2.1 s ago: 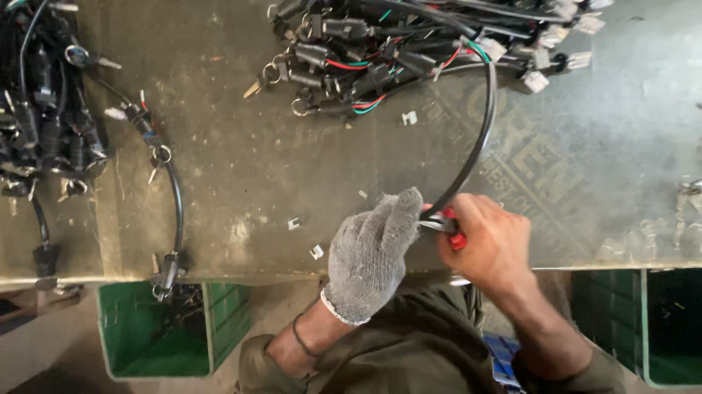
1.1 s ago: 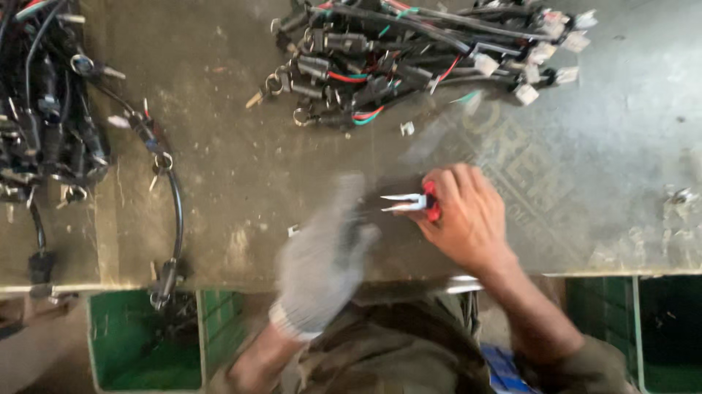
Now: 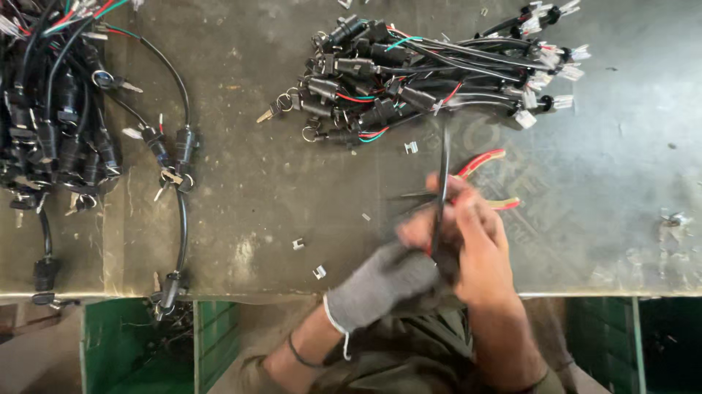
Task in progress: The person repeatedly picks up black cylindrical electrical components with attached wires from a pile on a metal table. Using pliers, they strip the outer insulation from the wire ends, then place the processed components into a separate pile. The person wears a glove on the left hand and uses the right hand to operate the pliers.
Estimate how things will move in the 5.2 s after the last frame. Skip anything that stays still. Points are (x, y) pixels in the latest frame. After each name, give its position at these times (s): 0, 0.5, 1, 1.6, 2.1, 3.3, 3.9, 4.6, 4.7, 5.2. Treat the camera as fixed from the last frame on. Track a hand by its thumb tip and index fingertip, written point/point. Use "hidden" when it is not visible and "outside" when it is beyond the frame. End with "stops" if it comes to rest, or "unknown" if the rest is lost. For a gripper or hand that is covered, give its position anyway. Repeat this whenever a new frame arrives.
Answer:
red-handled pliers: (463, 188) (463, 188) (463, 188) (463, 188) (463, 188) (463, 188) (455, 194) (432, 240) (437, 238) (431, 244)
black key switch with cable: (441, 208) (383, 249) (426, 250) (392, 228) (324, 228) (329, 265) (345, 142) (481, 190) (465, 182) (451, 173)
left hand: (428, 265)/(437, 245) (379, 234)/(390, 220) (420, 274)/(429, 255) (395, 246)/(407, 239) (400, 245)/(378, 205) (411, 291)/(422, 272) (372, 213)/(382, 194) (393, 247)/(409, 216) (389, 247)/(407, 215) (408, 267)/(391, 211)
right hand: (479, 192)/(455, 177) (397, 279)/(394, 273) (463, 255)/(443, 238) (465, 193)/(465, 159) (426, 242)/(424, 213) (426, 280)/(391, 251) (423, 229)/(443, 171) (411, 232)/(430, 219) (414, 231)/(433, 217) (418, 247)/(423, 227)

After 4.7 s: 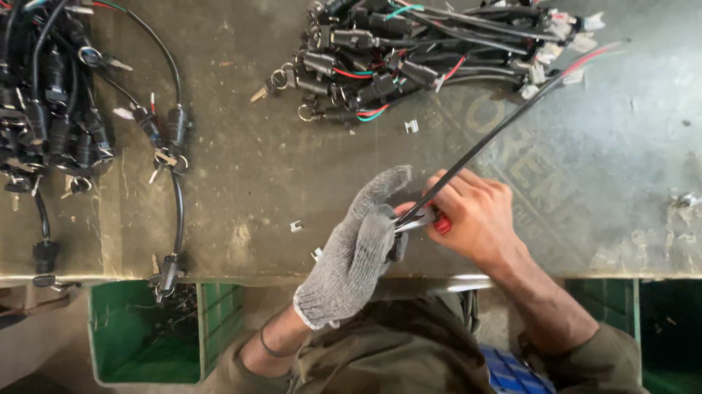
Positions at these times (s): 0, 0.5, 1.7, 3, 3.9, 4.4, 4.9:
red-handled pliers: (437, 219) (431, 225) (418, 224) (448, 169) stops
black key switch with cable: (466, 160) (453, 151) (450, 156) (98, 101) stops
black key switch with cable: hidden hidden hidden hidden (468, 145) (495, 177) (357, 203)
left hand: (388, 229)/(406, 196) (407, 249)/(390, 192) (398, 241)/(382, 180) (270, 210)/(239, 175) (423, 195)/(408, 153) (420, 260)/(429, 240) (368, 210)/(378, 186)
right hand: (414, 213)/(433, 199) (418, 230)/(423, 209) (410, 229)/(418, 209) outside (517, 118)/(502, 121) (509, 158)/(479, 185) (394, 232)/(390, 214)

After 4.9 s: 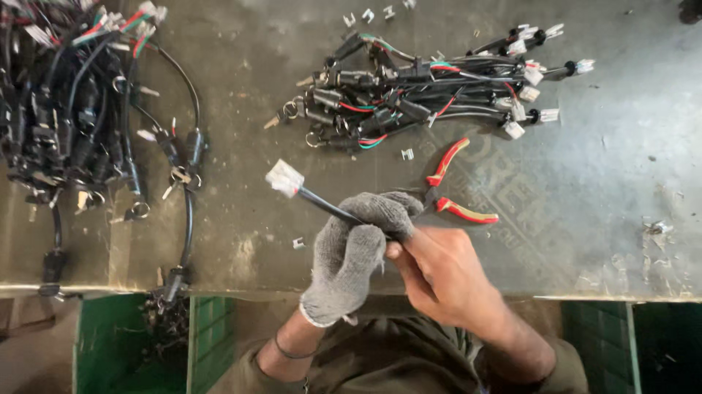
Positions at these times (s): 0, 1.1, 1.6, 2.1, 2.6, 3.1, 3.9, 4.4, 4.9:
red-handled pliers: (441, 194) (441, 194) (441, 194) (441, 194) (441, 194) (441, 194) (436, 232) (429, 235) (429, 252)
black key switch with cable: (356, 221) (326, 196) (324, 241) (336, 208) (342, 248) (376, 155) (440, 178) (430, 177) (443, 180)
left hand: (367, 227)/(376, 206) (381, 219)/(384, 205) (413, 252)/(400, 219) (403, 255)/(400, 228) (407, 285)/(416, 255) (395, 231)/(404, 206) (390, 246)/(400, 222) (410, 269)/(390, 204) (392, 264)/(389, 220)
right hand: (390, 250)/(387, 234) (407, 245)/(425, 215) (421, 247)/(414, 226) (421, 249)/(408, 253) (410, 275)/(390, 259) (405, 239)/(411, 214) (427, 239)/(422, 213) (417, 249)/(425, 228) (425, 258)/(435, 242)

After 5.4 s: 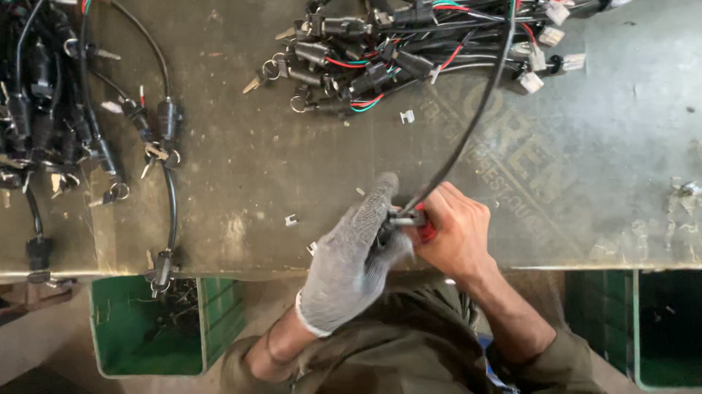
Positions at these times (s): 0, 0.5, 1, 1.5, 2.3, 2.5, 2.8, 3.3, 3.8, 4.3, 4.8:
red-handled pliers: (421, 220) (417, 216) (436, 228) (461, 153) stops
black key switch with cable: (463, 142) (437, 143) (473, 169) (97, 72) stops
black key switch with cable: hidden hidden hidden hidden (442, 181) (455, 188) (405, 217) (441, 220) (517, 271) (336, 176) (318, 197)
left hand: (403, 244)/(391, 183) (403, 236)/(386, 176) (417, 260)/(417, 199) (306, 183)/(261, 138) (431, 261)/(434, 241) (385, 207)/(397, 199) (380, 202)/(391, 184) (407, 238)/(427, 229) (484, 290)/(491, 269) (391, 195)/(389, 177) (408, 225)/(394, 202)
right hand: (405, 223)/(413, 202) (416, 219)/(417, 201) (397, 219)/(406, 200) (475, 42)/(473, 17) (456, 179)/(432, 177) (402, 256)/(393, 233) (405, 241)/(406, 231) (462, 224)/(447, 205) (690, 235)/(607, 244) (418, 201)/(408, 177) (431, 218)/(413, 192)

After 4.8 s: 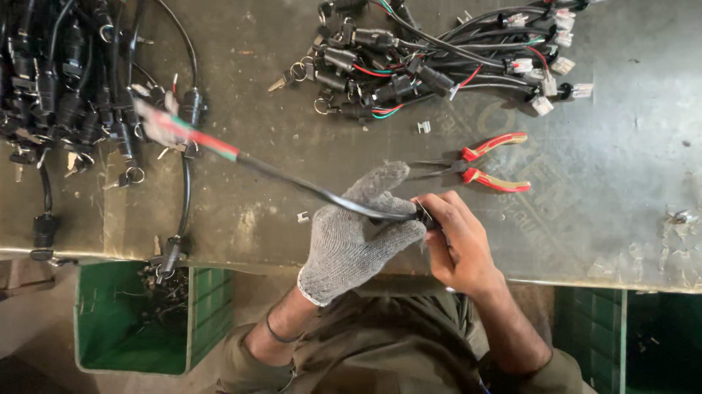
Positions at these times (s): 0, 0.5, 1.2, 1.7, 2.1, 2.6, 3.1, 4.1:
red-handled pliers: (472, 165) (472, 165) (472, 165) (471, 166) (455, 213) (443, 216) (438, 222) (444, 228)
black key switch with cable: (329, 197) (364, 159) (380, 173) (396, 114) (476, 136) (482, 163) (471, 138) (504, 172)
left hand: (416, 231)/(404, 207) (418, 227)/(419, 187) (420, 228)/(427, 219) (399, 199)/(391, 187) (438, 247)/(414, 192) (423, 260)/(413, 180) (425, 241)/(406, 185) (417, 263)/(424, 208)
right hand: (436, 228)/(422, 201) (433, 225)/(421, 227) (428, 234)/(410, 207) (457, 191)/(483, 150) (442, 210)/(447, 197) (426, 211)/(443, 202) (430, 230)/(434, 206) (407, 214)/(425, 204)

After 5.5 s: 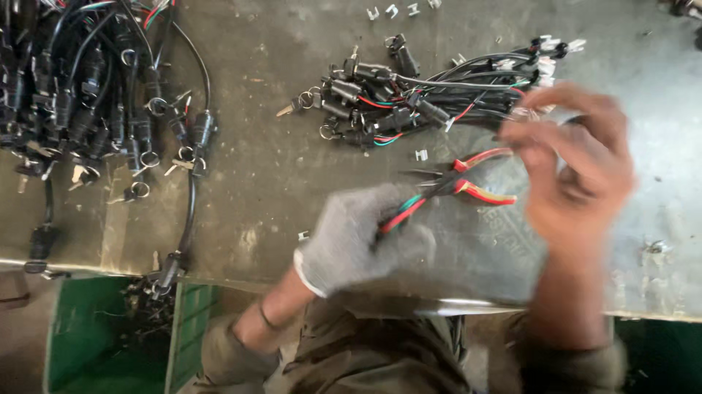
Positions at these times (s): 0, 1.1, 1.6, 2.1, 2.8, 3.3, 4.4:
black key switch with cable: (455, 177) (362, 204) (489, 271) (334, 205) (333, 228) (329, 242) (298, 250)
left hand: (419, 242)/(407, 196) (419, 256)/(427, 259) (441, 289)/(434, 276) (389, 217)/(387, 202) (398, 238)/(389, 222) (396, 246)/(400, 214) (365, 265)/(371, 262)
right hand: (521, 137)/(520, 132) (438, 254)/(442, 238) (690, 254)/(643, 257) (411, 236)/(416, 204) (419, 243)/(414, 221) (408, 256)/(408, 231) (367, 273)/(360, 273)

